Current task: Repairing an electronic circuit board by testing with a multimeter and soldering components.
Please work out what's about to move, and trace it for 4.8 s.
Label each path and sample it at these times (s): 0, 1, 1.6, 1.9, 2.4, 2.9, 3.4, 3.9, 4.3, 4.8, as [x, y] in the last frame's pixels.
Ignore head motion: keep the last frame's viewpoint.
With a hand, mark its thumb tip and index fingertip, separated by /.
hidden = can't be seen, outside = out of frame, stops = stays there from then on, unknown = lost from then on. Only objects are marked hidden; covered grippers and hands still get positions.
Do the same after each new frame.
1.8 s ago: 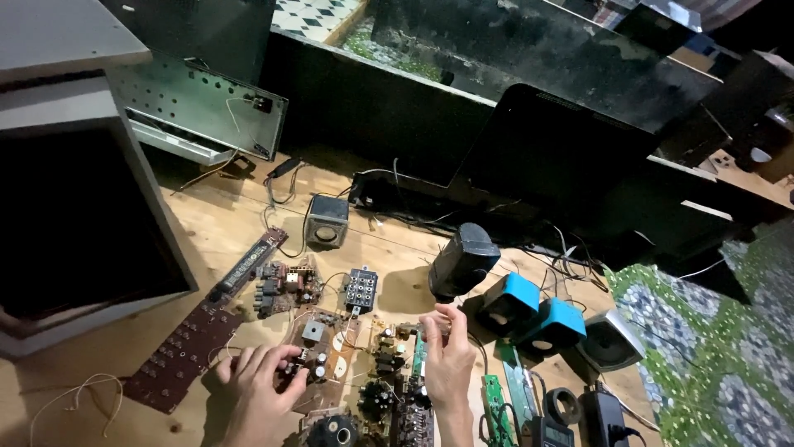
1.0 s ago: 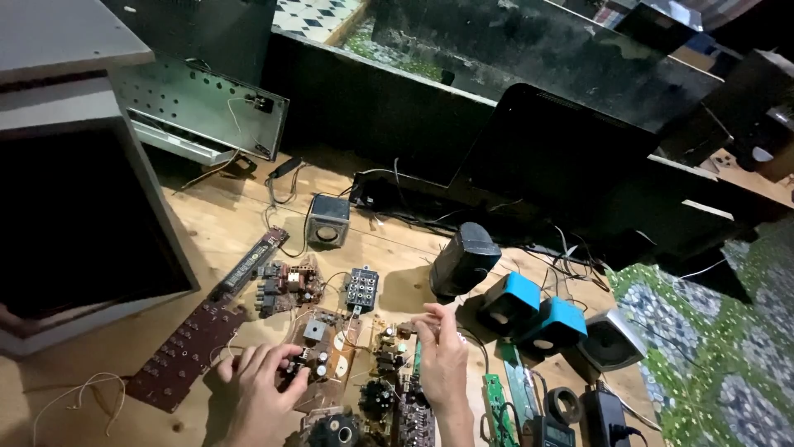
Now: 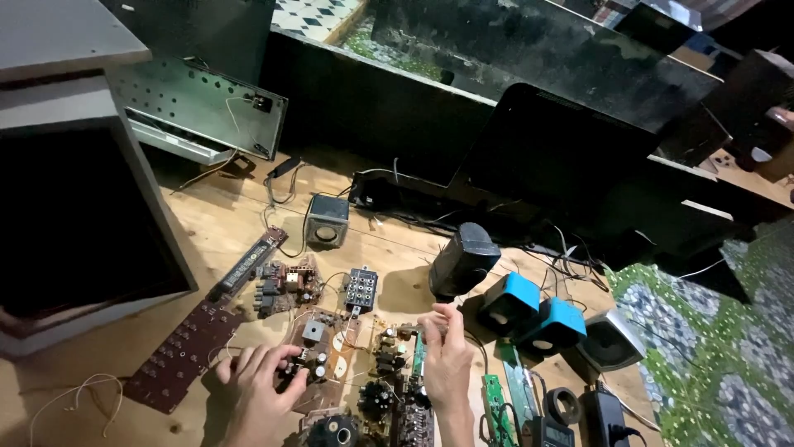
thin metal hand tool: [427, 324] [432, 321] [430, 319] [452, 324] [429, 369] [414, 368] [396, 353] [413, 350] [407, 352] [400, 349]
left hand: [302, 372]/[298, 349] [303, 372]/[296, 348] [301, 369]/[297, 346] [309, 366]/[299, 346] [363, 363]/[369, 344] [371, 371]/[387, 335] stops
right hand: [426, 323]/[433, 309] [432, 323]/[441, 308] [427, 320]/[437, 302] [451, 328]/[458, 310] [430, 371]/[433, 351] [429, 372]/[428, 348] [404, 368]/[397, 346] [428, 352]/[426, 335] [419, 356]/[418, 335] [408, 358]/[403, 332]

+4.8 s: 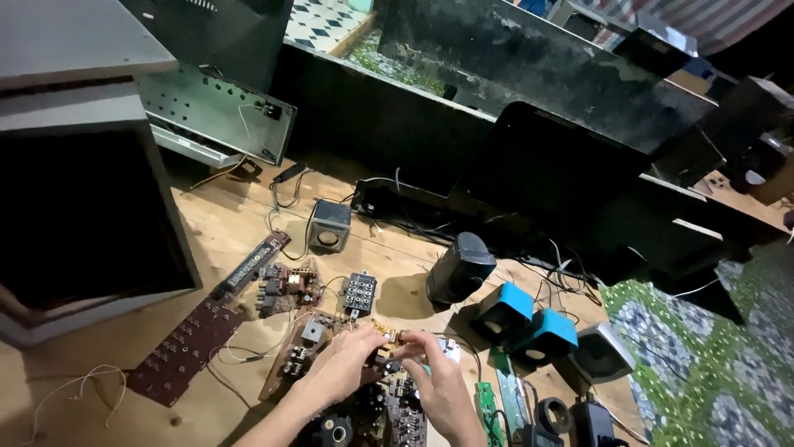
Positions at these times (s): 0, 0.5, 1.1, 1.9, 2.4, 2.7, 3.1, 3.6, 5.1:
thin metal hand tool: [399, 356] [402, 348] [410, 345] [415, 344] [418, 348] [403, 348] [415, 343] [382, 361] [401, 353]
right hand: [407, 365]/[403, 339] [412, 353]/[407, 333] [415, 345]/[419, 323] [423, 341]/[426, 326] [425, 347]/[429, 329] [409, 351]/[409, 335] [420, 336]/[428, 327] [383, 370]/[381, 363] [406, 353]/[406, 349]

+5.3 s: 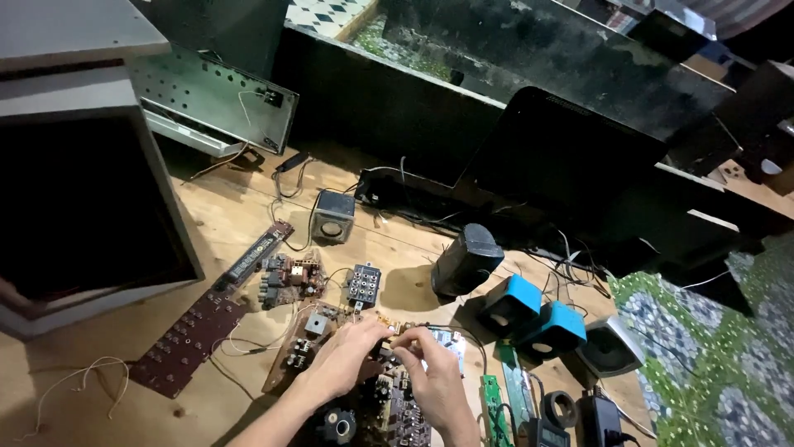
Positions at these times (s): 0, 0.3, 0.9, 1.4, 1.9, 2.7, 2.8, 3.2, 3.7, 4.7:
thin metal hand tool: [396, 351] [407, 339] [411, 341] [412, 343] [412, 345] [413, 345] [420, 343] [415, 347] stops
left hand: [376, 368]/[390, 335] [369, 363]/[388, 334] [372, 366]/[389, 333] [361, 361]/[388, 335] [365, 361]/[389, 335] [357, 358]/[388, 335] [361, 362]/[387, 335] [363, 355]/[388, 335] [365, 357]/[388, 334] [358, 359]/[388, 336]
right hand: [399, 353]/[398, 351] [406, 335]/[411, 329] [412, 334]/[415, 329] [414, 338]/[417, 335] [415, 342]/[415, 339] [418, 339]/[421, 334] [424, 337]/[426, 334] [419, 343]/[420, 343] stops

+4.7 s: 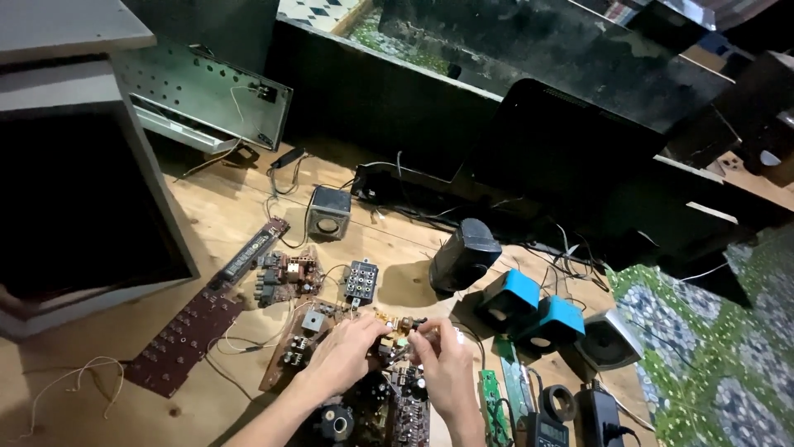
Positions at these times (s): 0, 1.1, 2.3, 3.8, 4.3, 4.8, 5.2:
thin metal hand tool: [411, 341] [401, 345] [405, 343] [410, 345] [396, 357] [407, 347] [405, 349]
right hand: [414, 338]/[415, 334] [402, 345]/[406, 343] [407, 344]/[409, 341] [415, 342]/[416, 345] [402, 363]/[402, 357] [411, 345]/[411, 344] [408, 349]/[409, 345]

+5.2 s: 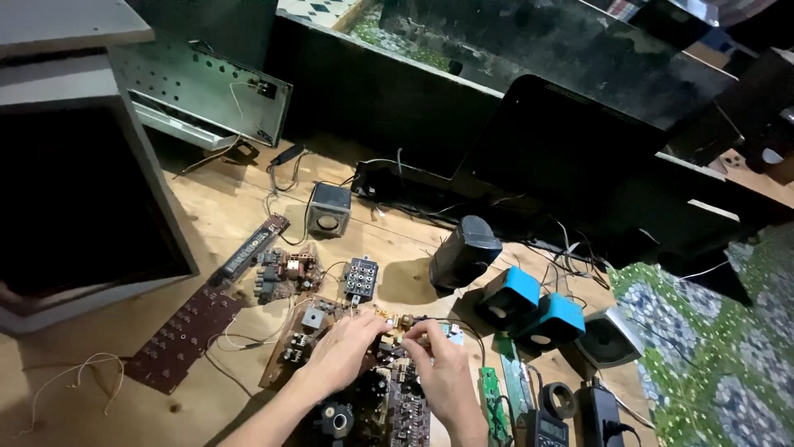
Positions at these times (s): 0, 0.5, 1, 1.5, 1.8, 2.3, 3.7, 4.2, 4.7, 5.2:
thin metal hand tool: [404, 346] [414, 339] [419, 337] [410, 339] [402, 343] [406, 337] stops
left hand: [367, 359]/[387, 328] [361, 355]/[386, 329] [363, 353]/[386, 328] [361, 343]/[385, 329] [367, 357]/[387, 331] [360, 346]/[385, 330] [361, 352]/[385, 329] [364, 350]/[386, 330] [367, 354]/[385, 330] [360, 351]/[385, 330]
right hand: [408, 346]/[409, 342] [417, 335]/[418, 334] [420, 336]/[423, 334] [412, 338]/[414, 335] [403, 341]/[407, 338] [409, 336]/[409, 331] [413, 337]/[414, 335] [412, 342]/[413, 339] [411, 342]/[411, 339] [411, 336]/[412, 330]

